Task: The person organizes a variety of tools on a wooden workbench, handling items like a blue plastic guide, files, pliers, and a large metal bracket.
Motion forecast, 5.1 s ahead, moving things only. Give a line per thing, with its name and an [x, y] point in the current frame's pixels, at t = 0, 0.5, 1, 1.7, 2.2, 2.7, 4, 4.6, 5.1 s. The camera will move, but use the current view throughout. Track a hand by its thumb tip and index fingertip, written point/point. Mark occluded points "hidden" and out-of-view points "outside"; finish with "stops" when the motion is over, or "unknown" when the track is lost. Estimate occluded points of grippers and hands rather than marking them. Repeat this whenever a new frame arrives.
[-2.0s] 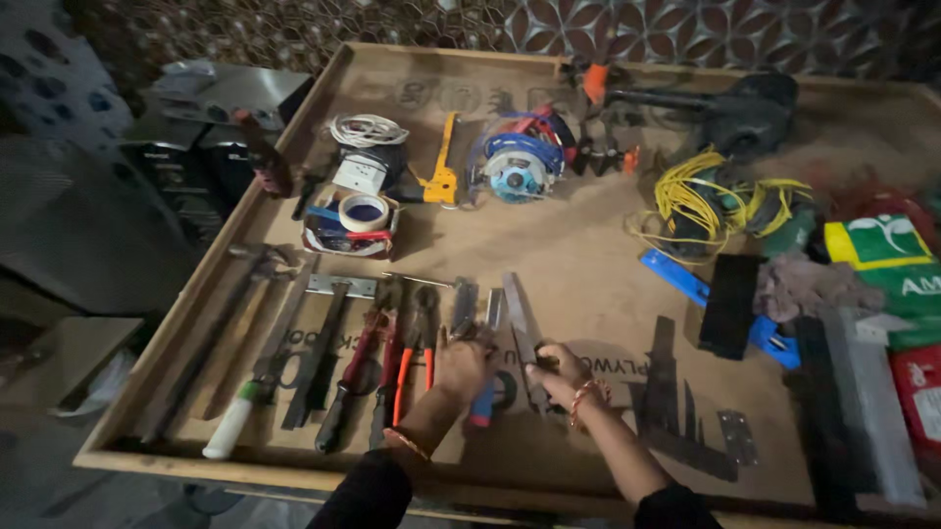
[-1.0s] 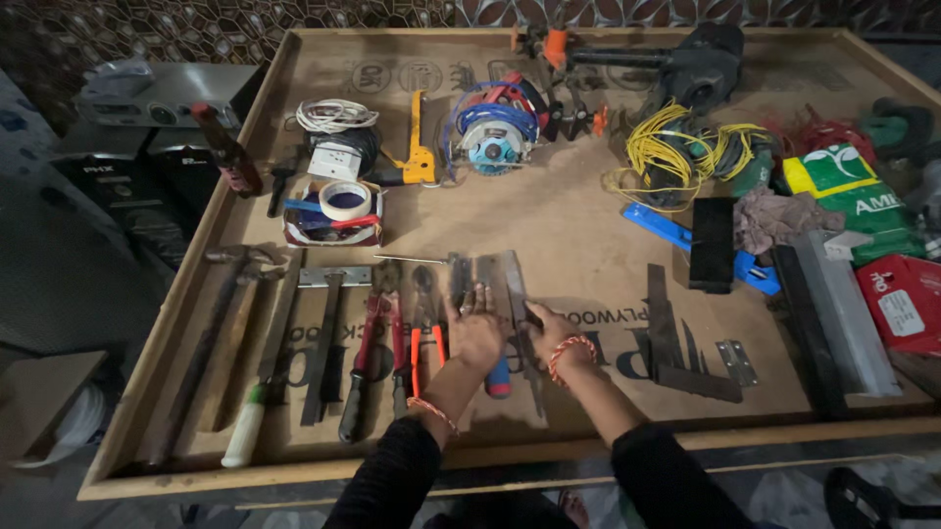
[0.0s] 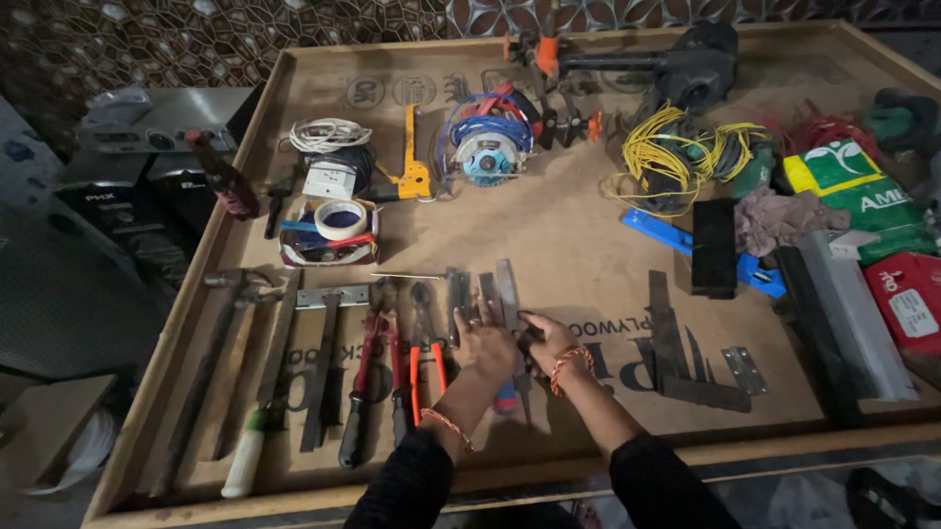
metal try square: [668, 348] [668, 348] [668, 348] [660, 313] [608, 280] [578, 289] [548, 274] [540, 312] [536, 320]
left hand: [515, 334]/[494, 308] [506, 346]/[490, 341] [557, 302]/[538, 269] [570, 351]/[569, 293] [532, 326]/[524, 292] [502, 334]/[488, 308] [506, 343]/[478, 321] [506, 345]/[482, 311] [509, 347]/[486, 293]
right hand: [518, 336]/[520, 312] [521, 334]/[524, 315] [616, 299]/[615, 298] [652, 353]/[668, 338] [632, 303]/[631, 310] [588, 310]/[593, 301] [551, 337]/[551, 327] [552, 361]/[545, 323] [578, 373]/[546, 354]

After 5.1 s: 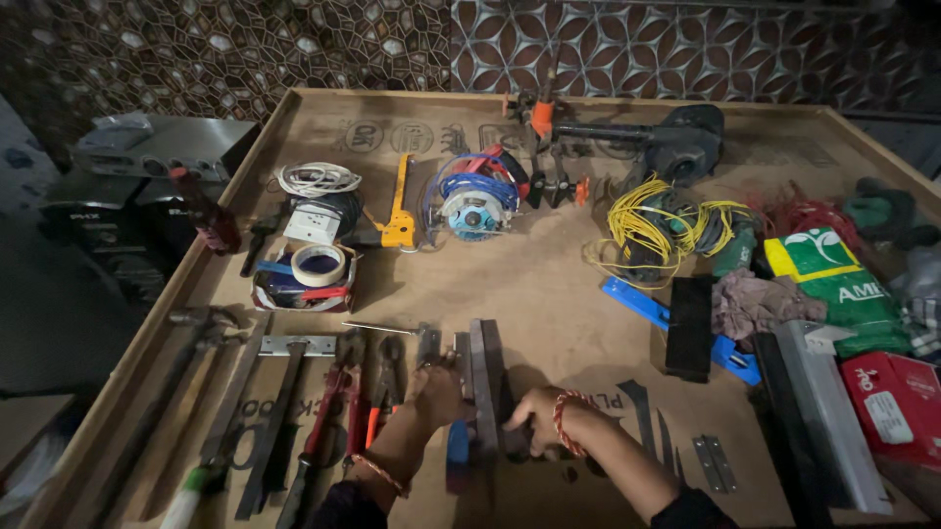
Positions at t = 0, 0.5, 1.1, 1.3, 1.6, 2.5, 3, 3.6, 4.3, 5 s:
metal try square: [501, 394] [509, 391] [508, 380] [509, 379] [508, 379] [501, 403] [521, 389] stops
long narrow black metal strip: [791, 423] [791, 423] [791, 423] [791, 423] [791, 423] [791, 423] [791, 423] [794, 374] [743, 374] [679, 341]
left hand: [476, 415]/[457, 355] [459, 450]/[472, 368] [461, 450]/[465, 383] [466, 450]/[471, 373] [460, 448]/[475, 370] [460, 443]/[468, 369] [569, 372]/[560, 318] [614, 383]/[602, 327] [615, 378]/[604, 327] [706, 362]/[676, 349]
right hand: [541, 454]/[511, 427] [529, 459]/[507, 433] [486, 456]/[486, 403] [490, 461]/[484, 410] [488, 458]/[480, 398] [507, 429]/[513, 382] [661, 347]/[673, 314] [740, 346]/[776, 316] [763, 315]/[744, 314] [717, 292]/[693, 294]

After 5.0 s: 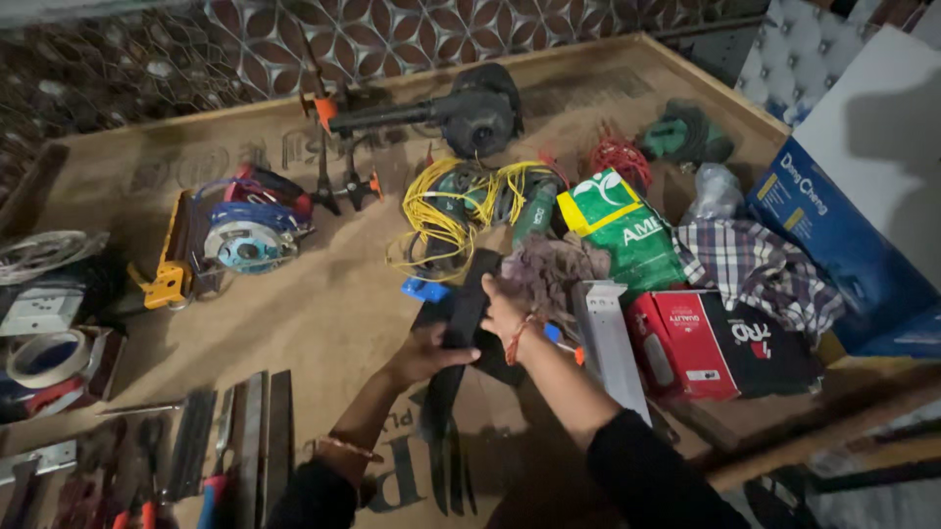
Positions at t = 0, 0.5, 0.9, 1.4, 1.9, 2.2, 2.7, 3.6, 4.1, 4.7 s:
long narrow black metal strip: [457, 338] [399, 349] [399, 345] [405, 352] [430, 320] [431, 315] [401, 333] [325, 381] outside hidden
short wide black metal profile: [490, 353] [447, 336] [477, 294] [454, 344] [460, 352] [464, 369] [437, 361] [397, 343] outside hidden
left hand: [472, 358]/[457, 346] [411, 327]/[418, 342] [394, 327]/[409, 337] [394, 322]/[415, 339] [428, 311]/[433, 326] [454, 326]/[412, 313] [421, 335]/[411, 336] [339, 361]/[343, 366] outside unknown
right hand: [483, 276]/[472, 281] [467, 368]/[466, 311] [493, 283]/[460, 300] [459, 332]/[460, 336] [464, 331]/[452, 341] [466, 331]/[461, 327] [454, 338]/[453, 339] [409, 341]/[394, 346] outside unknown

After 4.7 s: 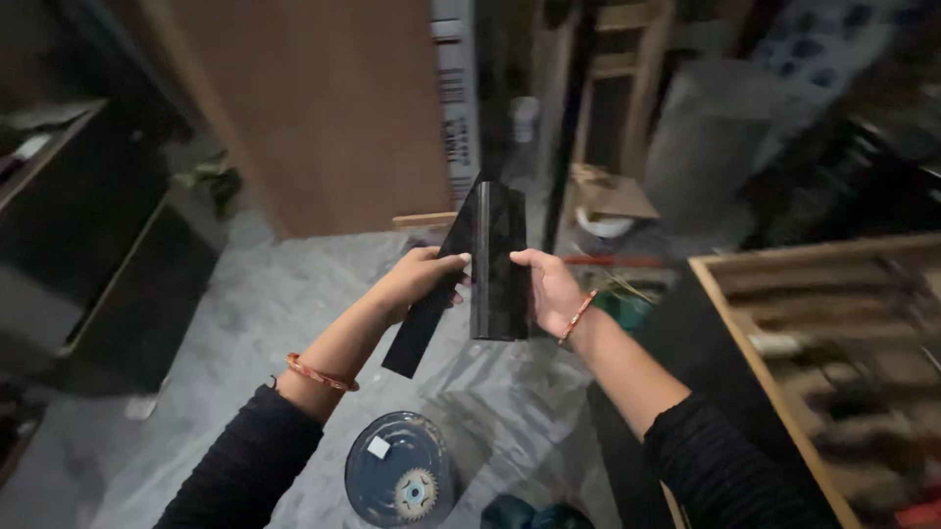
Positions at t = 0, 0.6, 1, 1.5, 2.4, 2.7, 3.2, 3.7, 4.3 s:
long narrow black metal strip: [434, 287] [412, 202] [359, 204] [240, 161] [116, 128] [93, 142] outside outside outside
short wide black metal profile: [500, 262] [497, 143] [431, 109] [275, 41] outside outside outside outside outside
left hand: [466, 257]/[467, 268] [430, 180]/[431, 193] [371, 182]/[371, 196] [249, 138]/[254, 153] [116, 106]/[124, 121] [89, 122]/[97, 136] outside outside outside
right hand: [515, 253]/[476, 256] [493, 139]/[471, 162] [422, 120]/[408, 145] [282, 64]/[271, 97] [147, 30]/[146, 55] [109, 50]/[111, 74] outside outside outside

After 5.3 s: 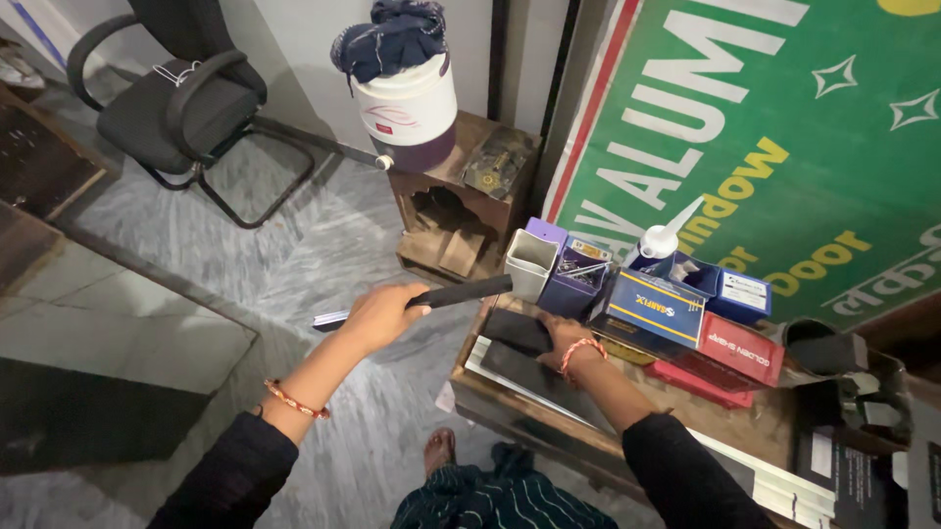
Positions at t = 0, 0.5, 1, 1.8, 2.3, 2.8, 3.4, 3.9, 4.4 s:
long narrow black metal strip: [419, 301] [435, 302] [501, 309] [550, 342] [551, 340] [554, 345] [554, 346] [547, 342] [558, 347]
short wide black metal profile: [526, 334] [522, 331] [548, 348] [548, 348] [535, 361] [521, 368] [513, 366] [520, 372] [520, 372]
left hand: [427, 311]/[426, 294] [444, 312]/[444, 293] [526, 342]/[547, 322] [481, 329]/[495, 314] [498, 335]/[501, 307] [488, 333]/[501, 315] [484, 337]/[500, 316] [495, 338]/[506, 313] [513, 331]/[518, 305]
right hand: [542, 361]/[542, 315] [544, 342]/[544, 314] [546, 338]/[551, 319] [570, 374]/[577, 347] [555, 388]/[569, 358] [534, 400]/[522, 368] [523, 393]/[511, 364] [553, 368]/[558, 349] [592, 349]/[589, 338]

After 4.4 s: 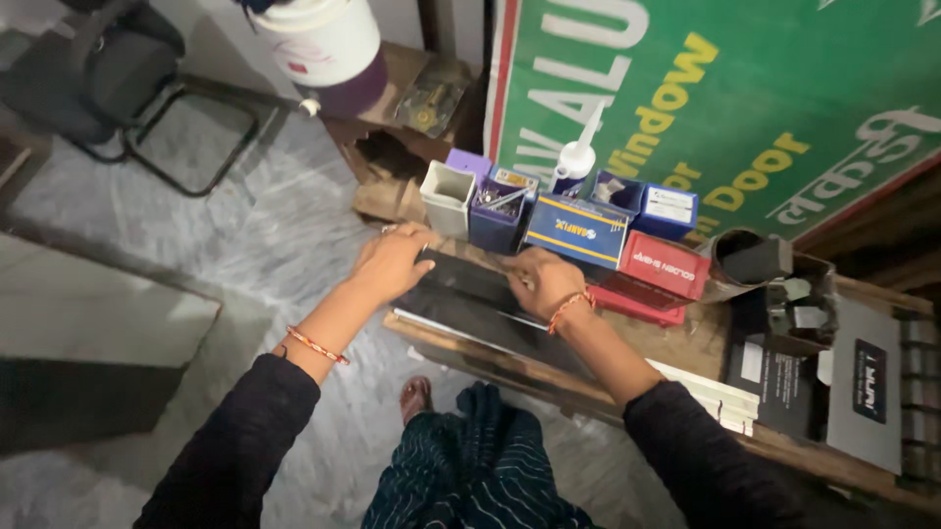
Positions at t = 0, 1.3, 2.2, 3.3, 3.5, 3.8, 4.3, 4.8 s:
left hand: [430, 267]/[433, 240] outside outside outside outside outside outside outside
right hand: [512, 278]/[511, 267] outside outside outside outside outside outside outside

